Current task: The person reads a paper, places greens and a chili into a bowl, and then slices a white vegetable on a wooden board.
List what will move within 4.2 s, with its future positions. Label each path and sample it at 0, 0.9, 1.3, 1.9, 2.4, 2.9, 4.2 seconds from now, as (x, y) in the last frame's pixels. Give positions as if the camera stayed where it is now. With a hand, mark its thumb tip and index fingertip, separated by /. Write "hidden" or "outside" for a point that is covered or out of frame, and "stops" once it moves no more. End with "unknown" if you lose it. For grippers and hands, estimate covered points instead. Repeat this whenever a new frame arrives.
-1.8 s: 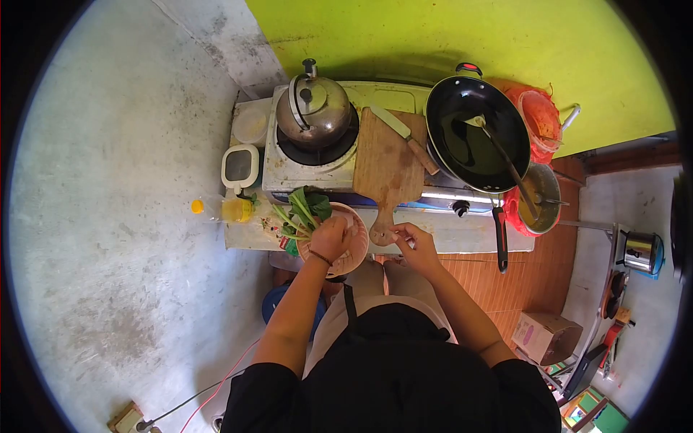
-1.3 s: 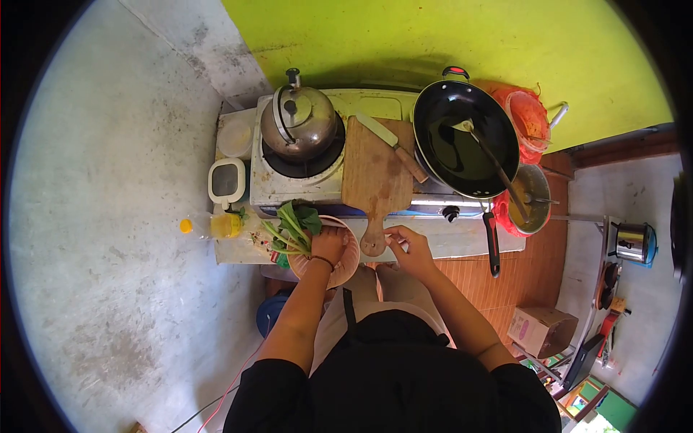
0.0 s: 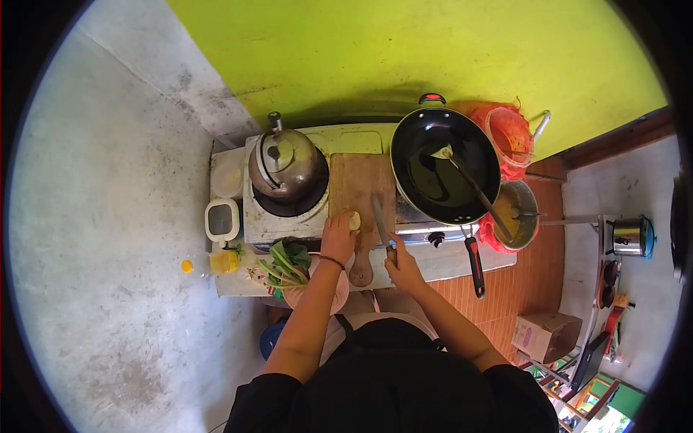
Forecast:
kitchen knife with wooden handle: (384, 231) (370, 228) (369, 226) (371, 222) (371, 230) (364, 221) (366, 223)
right hand: (388, 260)/(390, 235) (385, 259)/(377, 233) (381, 253)/(372, 226) (383, 248)/(376, 224) (386, 258)/(373, 232) (382, 251)/(368, 226) (382, 246)/(370, 222)

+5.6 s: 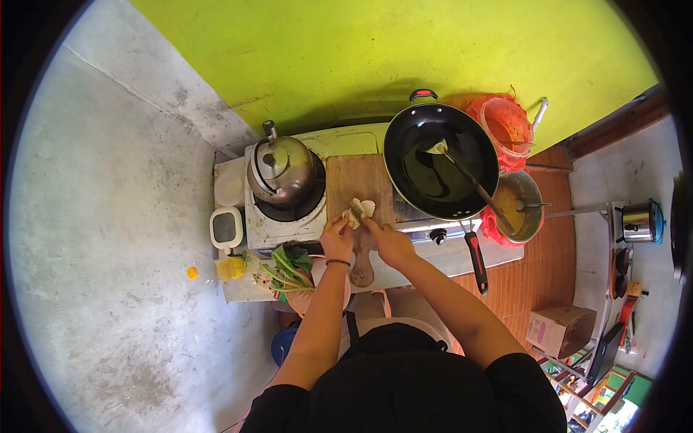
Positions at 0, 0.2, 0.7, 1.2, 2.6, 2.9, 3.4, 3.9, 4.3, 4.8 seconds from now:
right hand: (377, 241)/(366, 217) (377, 248)/(369, 223) (379, 260)/(365, 233) (378, 252)/(361, 227) (388, 252)/(383, 228) (388, 258)/(383, 236) (392, 261)/(377, 237) (380, 249)/(371, 225) (383, 255)/(370, 228) (377, 252)/(370, 227)

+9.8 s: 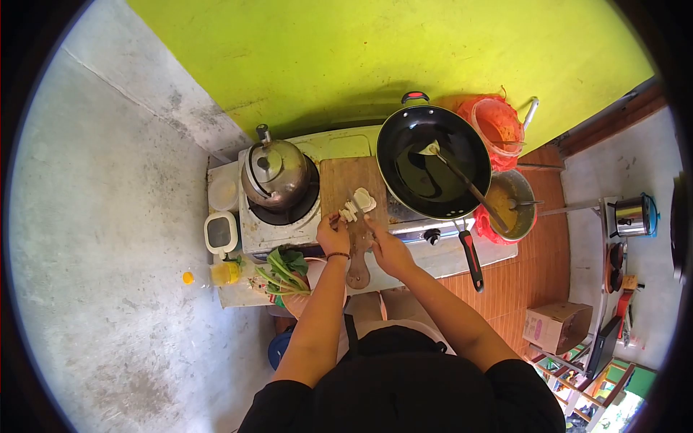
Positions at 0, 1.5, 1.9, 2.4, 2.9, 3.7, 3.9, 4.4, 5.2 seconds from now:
kitchen knife with wooden handle: (364, 216) (355, 251) (335, 281) (342, 286) (345, 281) (359, 266) (372, 249) (369, 236) (365, 227)
white vegetable piece: (348, 213) (356, 194) stops
white vegetable piece: hidden hidden (317, 305) hidden hidden (336, 255) (345, 232) (354, 218) (352, 217)
left hand: (343, 219)/(336, 213) (337, 244)/(328, 233) (306, 278)/(299, 269) (325, 300)/(322, 295) (330, 301)/(323, 292) (340, 259)/(335, 245) (347, 236)/(339, 220) (352, 226)/(348, 216) (351, 225)/(346, 218)
right hand: (374, 243)/(372, 217) (372, 284)/(366, 257) (353, 305)/(342, 282) (360, 307)/(350, 284) (364, 307)/(355, 283) (375, 295)/(369, 270) (385, 280)/(381, 253) (380, 262)/(376, 239) (384, 253)/(373, 231)

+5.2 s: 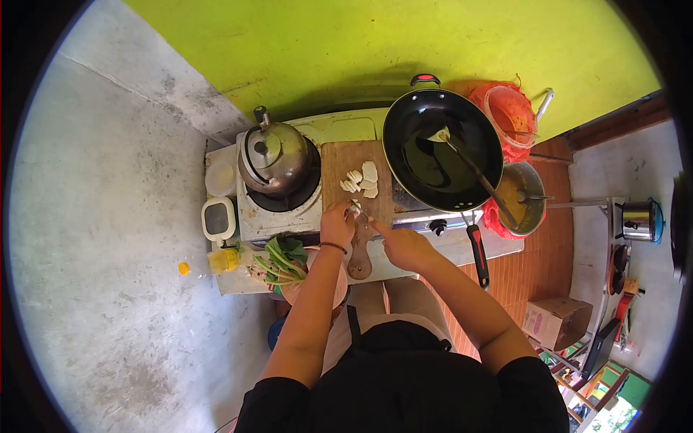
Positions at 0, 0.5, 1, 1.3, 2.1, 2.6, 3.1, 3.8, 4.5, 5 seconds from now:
right hand: (387, 245)/(376, 222) (384, 246)/(369, 222) (382, 247)/(373, 221) (386, 253)/(374, 227) (377, 243)/(366, 217) (377, 247)/(362, 220) (383, 249)/(367, 223) (387, 251)/(375, 227) (385, 251)/(377, 225) (389, 252)/(379, 230)

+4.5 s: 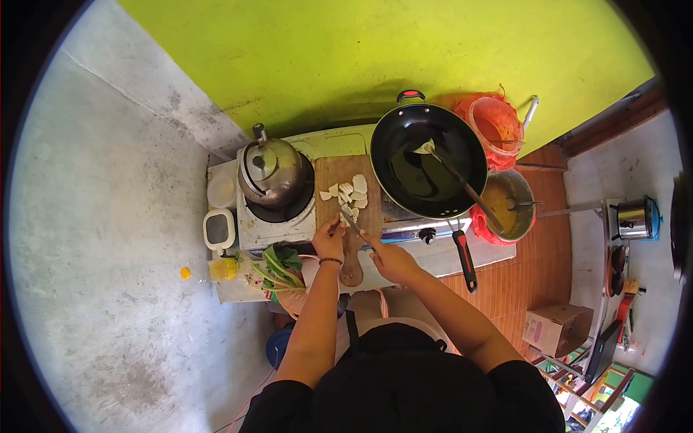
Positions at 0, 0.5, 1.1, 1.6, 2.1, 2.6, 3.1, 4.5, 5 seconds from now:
kitchen knife with wooden handle: (357, 229) (359, 230) (352, 228) (351, 228) (352, 227) (362, 234) (349, 225) (359, 229) (347, 191)
white vegetable piece: (345, 219) (347, 219) (345, 221) (346, 219) (346, 219) (349, 220) (341, 219) (342, 217) (344, 198)
left hand: (342, 223)/(338, 216) (343, 220)/(341, 218) (342, 222)/(339, 220) (341, 221)/(339, 219) (343, 223)/(340, 219) (344, 222)/(340, 217) (340, 224)/(336, 217) (344, 227)/(336, 214) (345, 202)/(335, 189)
right hand: (374, 257)/(366, 232) (377, 258)/(367, 237) (370, 257)/(356, 231) (366, 255)/(355, 234) (366, 255)/(354, 231) (378, 263)/(367, 239) (362, 248)/(351, 224) (375, 249)/(372, 229) (355, 211)/(361, 204)

